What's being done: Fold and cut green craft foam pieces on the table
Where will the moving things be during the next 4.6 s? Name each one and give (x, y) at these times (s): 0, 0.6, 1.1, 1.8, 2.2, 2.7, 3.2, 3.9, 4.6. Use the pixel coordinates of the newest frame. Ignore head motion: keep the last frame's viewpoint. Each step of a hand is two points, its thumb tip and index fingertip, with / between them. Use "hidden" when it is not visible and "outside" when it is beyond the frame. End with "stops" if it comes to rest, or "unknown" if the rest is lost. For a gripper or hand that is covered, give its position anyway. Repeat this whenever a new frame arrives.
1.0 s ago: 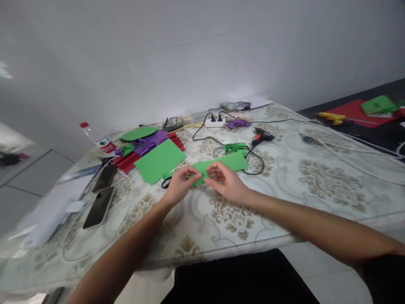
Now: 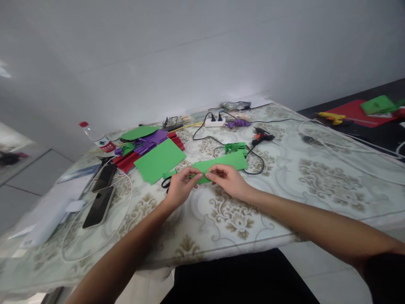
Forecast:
left hand: (202, 175)/(201, 175) (202, 177)/(201, 178) (201, 173)/(198, 174) (202, 174)/(197, 172) (202, 175)/(197, 171) (199, 172)/(195, 168) (197, 170)/(192, 166) (204, 178)/(198, 175) (203, 178)/(199, 174)

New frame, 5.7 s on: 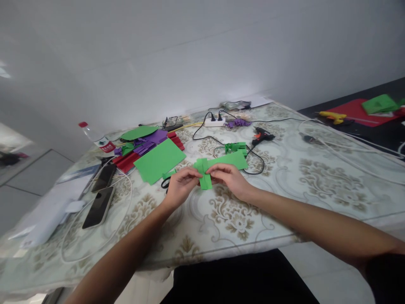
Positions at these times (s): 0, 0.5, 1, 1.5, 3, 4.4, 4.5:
right hand: (209, 173)/(208, 174) (204, 180)/(206, 173) (205, 177)/(207, 174) (205, 176)/(206, 174) (204, 177)/(213, 180) stops

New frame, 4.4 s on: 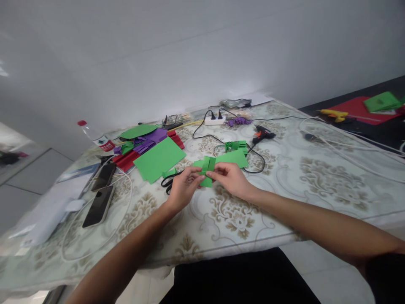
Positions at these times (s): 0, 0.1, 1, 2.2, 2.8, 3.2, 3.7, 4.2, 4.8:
left hand: (204, 177)/(202, 171) (204, 177)/(201, 172) (202, 177)/(201, 173) (200, 175)/(197, 181) (202, 176)/(198, 180) (202, 177)/(197, 182) (202, 177)/(197, 181) (202, 177)/(197, 181) (201, 176)/(199, 178)

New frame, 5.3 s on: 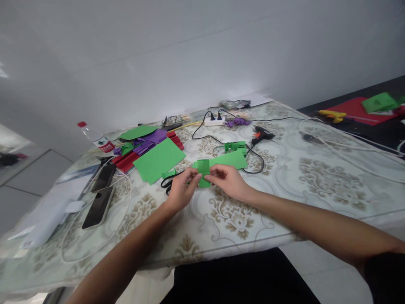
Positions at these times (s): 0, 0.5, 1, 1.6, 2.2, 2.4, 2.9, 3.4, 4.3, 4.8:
right hand: (203, 178)/(209, 178) (204, 174)/(209, 179) (204, 176)/(209, 177) (206, 176)/(205, 173) (204, 177)/(207, 177) (205, 176)/(207, 174) (205, 176)/(210, 170) (206, 176)/(208, 168) stops

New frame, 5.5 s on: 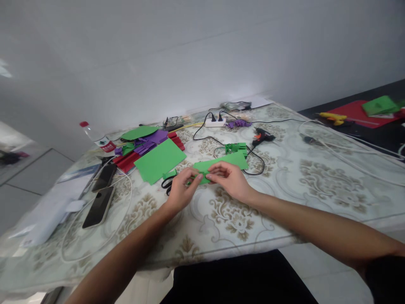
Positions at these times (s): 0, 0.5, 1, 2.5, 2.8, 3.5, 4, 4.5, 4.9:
right hand: (206, 176)/(209, 171) (206, 179)/(208, 170) (206, 176)/(207, 173) (204, 183)/(205, 174) (204, 183)/(206, 174) (204, 181)/(205, 175) (205, 179)/(205, 177) (203, 184)/(206, 176) (203, 185)/(207, 176)

